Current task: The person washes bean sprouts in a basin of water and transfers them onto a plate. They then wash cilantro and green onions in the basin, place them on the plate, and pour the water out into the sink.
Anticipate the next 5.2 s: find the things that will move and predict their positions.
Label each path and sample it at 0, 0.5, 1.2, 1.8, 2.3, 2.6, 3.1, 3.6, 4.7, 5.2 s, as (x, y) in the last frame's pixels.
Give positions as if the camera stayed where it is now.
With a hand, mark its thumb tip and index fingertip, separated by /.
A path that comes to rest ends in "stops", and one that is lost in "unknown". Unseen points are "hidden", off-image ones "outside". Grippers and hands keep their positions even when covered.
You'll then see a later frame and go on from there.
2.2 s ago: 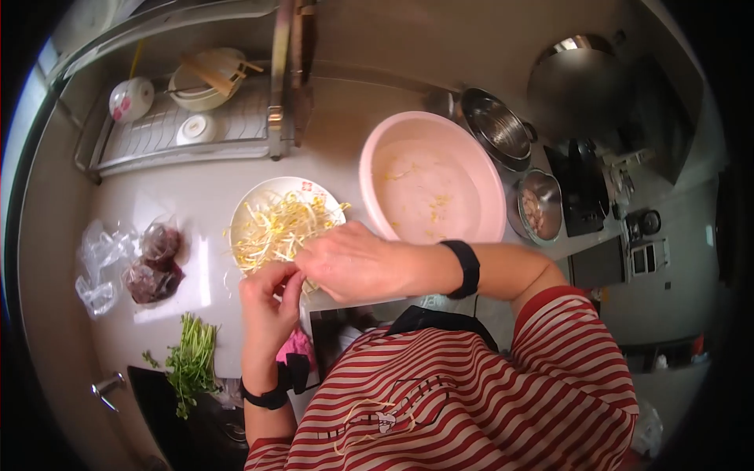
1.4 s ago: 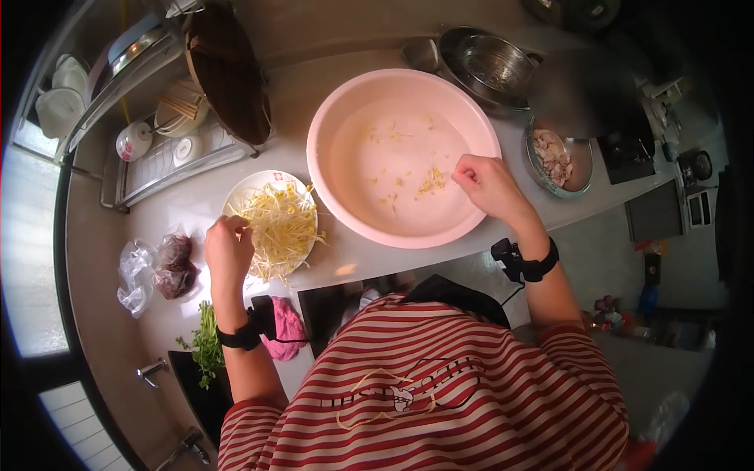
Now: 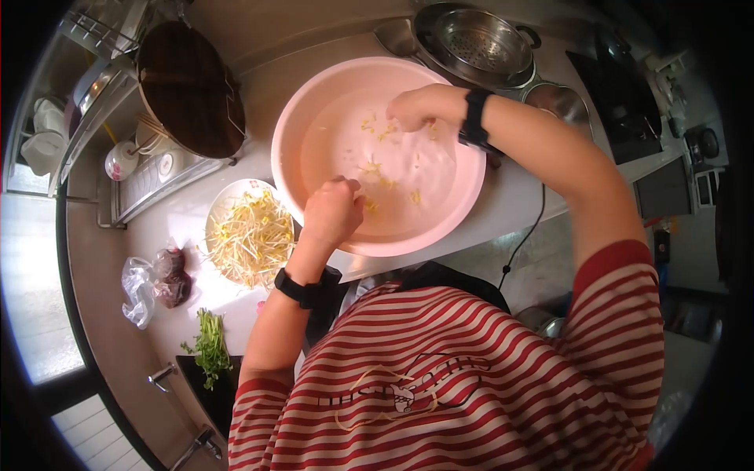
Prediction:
small handful of bean sprouts: hidden hidden hidden (359, 208) (321, 179) (324, 167) (214, 233) hidden hidden hidden
left hand: (360, 195)/(355, 189) (318, 172)/(317, 171) (313, 172)/(314, 173) (313, 173)/(313, 173) (283, 170)/(281, 157) (336, 173)/(310, 143) (221, 228)/(214, 217) (237, 217)/(234, 214) (325, 199)/(322, 198) (327, 202)/(324, 200)
right hand: (415, 122)/(401, 120) (380, 151)/(388, 149) (376, 187)/(376, 185) (350, 214)/(353, 216) (320, 179)/(316, 181) (301, 138)/(299, 159) (219, 238)/(233, 241) (363, 114)/(365, 109) (382, 215)/(386, 219) (394, 195)/(404, 204)

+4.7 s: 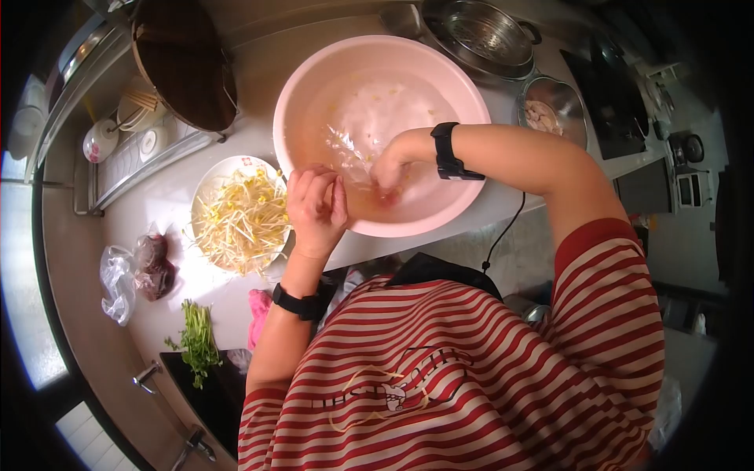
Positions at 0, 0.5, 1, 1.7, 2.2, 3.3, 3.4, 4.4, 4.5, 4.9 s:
left hand: (337, 174)/(335, 173) (339, 178)/(337, 175) (187, 224)/(177, 214) (195, 243)/(190, 236) (205, 250)/(202, 244) (210, 243)/(207, 237) (206, 246)/(204, 240) (181, 279)/(178, 273) (180, 280)/(178, 274) (200, 275)/(185, 268)
right hand: (386, 196)/(389, 201) (405, 174)/(414, 184) (235, 230)/(229, 215) (359, 111)/(353, 103) (333, 135)/(332, 132) (445, 179)/(440, 179) (434, 167)/(428, 168) (329, 161)/(323, 158) (324, 177)/(319, 175) (301, 156)/(301, 155)

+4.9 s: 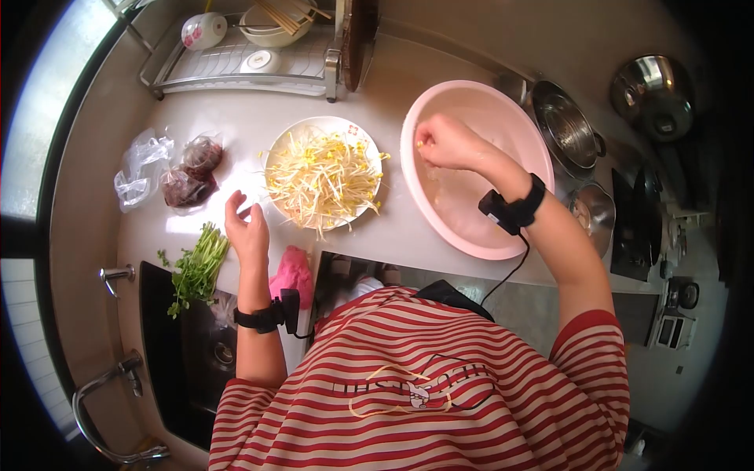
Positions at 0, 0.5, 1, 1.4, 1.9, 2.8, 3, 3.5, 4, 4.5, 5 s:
white plate of bean sprouts: (323, 173) (323, 173) (323, 173) (324, 174) (343, 142) (475, 136) (432, 154) (315, 170) (309, 166) (310, 158) (310, 158)
left hand: (255, 203)/(241, 190) (292, 222)/(282, 212) (289, 201)/(277, 202) (286, 204)/(279, 190) (274, 176)/(274, 146) (420, 126)/(424, 107) (345, 165)/(348, 153) (278, 208)/(276, 192) (285, 201)/(280, 188) (272, 207)/(264, 195) (218, 247)/(204, 230)
right hand: (427, 150)/(424, 150) (337, 198)/(348, 156) (323, 166)/(363, 128) (292, 182)/(313, 141) (309, 151)/(362, 92) (489, 123)/(508, 106) (426, 138)/(455, 103) (402, 129)/(400, 107) (418, 171)/(404, 133) (537, 188)/(529, 161) (551, 184)/(546, 163)

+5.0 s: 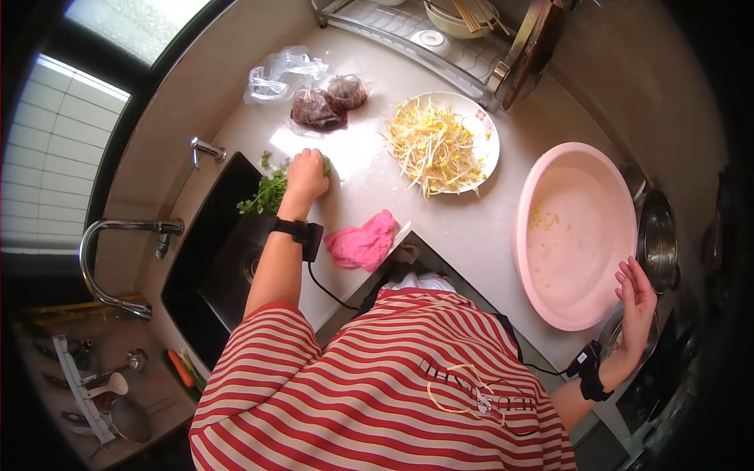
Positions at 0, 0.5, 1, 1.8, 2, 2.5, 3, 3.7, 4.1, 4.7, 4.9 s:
bunch of cilantro: (279, 186) (265, 196) (577, 264) (561, 250) (561, 249) (560, 250) (556, 252) (564, 250) (566, 251) stops
left hand: (319, 175)/(315, 155) (264, 156)/(260, 153) (577, 186)/(574, 177) (561, 200)/(562, 200) (562, 198)/(562, 200) (559, 197)/(564, 198) (552, 192)/(555, 196) (555, 192)/(557, 192) (556, 195)/(558, 193) (555, 206)/(563, 201) (552, 208)/(559, 202)
right hand: (627, 276)/(631, 256) (637, 280)/(641, 258) (640, 298)/(645, 269) (566, 213)/(564, 211) (564, 213)/(560, 209) (567, 211)/(568, 207) (561, 208)/(563, 204) (571, 210)/(566, 207) (569, 217)/(566, 205) (580, 221)/(575, 214) (580, 223)/(576, 213)

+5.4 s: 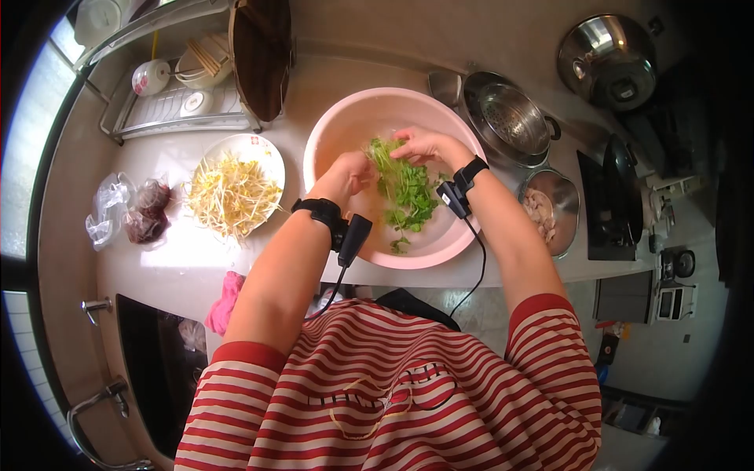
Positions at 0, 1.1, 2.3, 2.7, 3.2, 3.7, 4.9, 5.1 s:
left hand: (369, 162)/(377, 156) (373, 160)/(381, 148) (369, 151)/(376, 147) (370, 152)/(379, 149) (361, 152)/(369, 152) (367, 144)/(371, 142) (367, 144)/(372, 149) (378, 150)/(383, 156)
right hand: (393, 153)/(387, 147) (390, 149)/(386, 139) (395, 146)/(394, 142) (395, 152)/(393, 149) (400, 163)/(398, 158) (389, 152)/(386, 149) (391, 165)/(391, 163) (389, 171)/(392, 171)

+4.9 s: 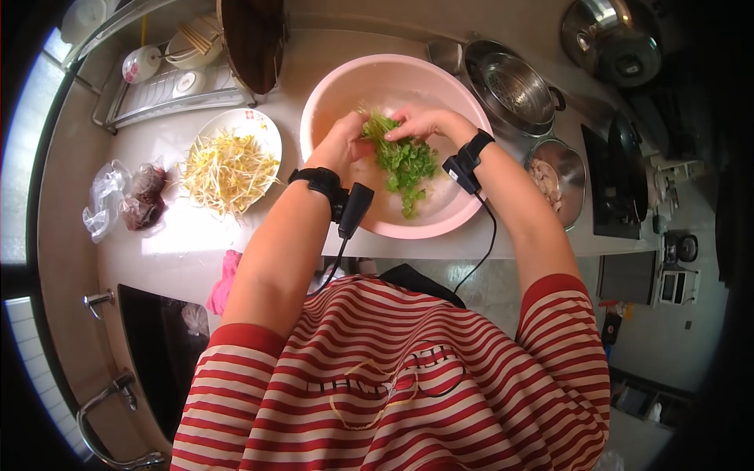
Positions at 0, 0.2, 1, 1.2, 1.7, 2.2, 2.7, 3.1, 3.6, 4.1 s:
bunch of cilantro: (401, 158) (400, 162) (375, 144) (372, 153) (376, 162) (374, 166) (399, 118) (362, 92) (240, 135) (252, 135)
left hand: (366, 112)/(372, 117) (377, 118)/(384, 124) (369, 103)/(368, 100) (366, 120)/(362, 117) (363, 132)/(360, 136) (373, 130)/(375, 127) (407, 94)/(410, 77) (345, 50)/(345, 36) (210, 107)/(212, 103) (215, 110)/(225, 108)
right hand: (392, 133)/(392, 131) (390, 140)/(393, 139) (475, 147)/(472, 136) (470, 155)/(469, 146) (453, 152)/(452, 144) (367, 132)/(360, 137) (447, 115)/(424, 96) (479, 152)/(474, 138) (476, 154)/(472, 148) (476, 154)/(473, 148)

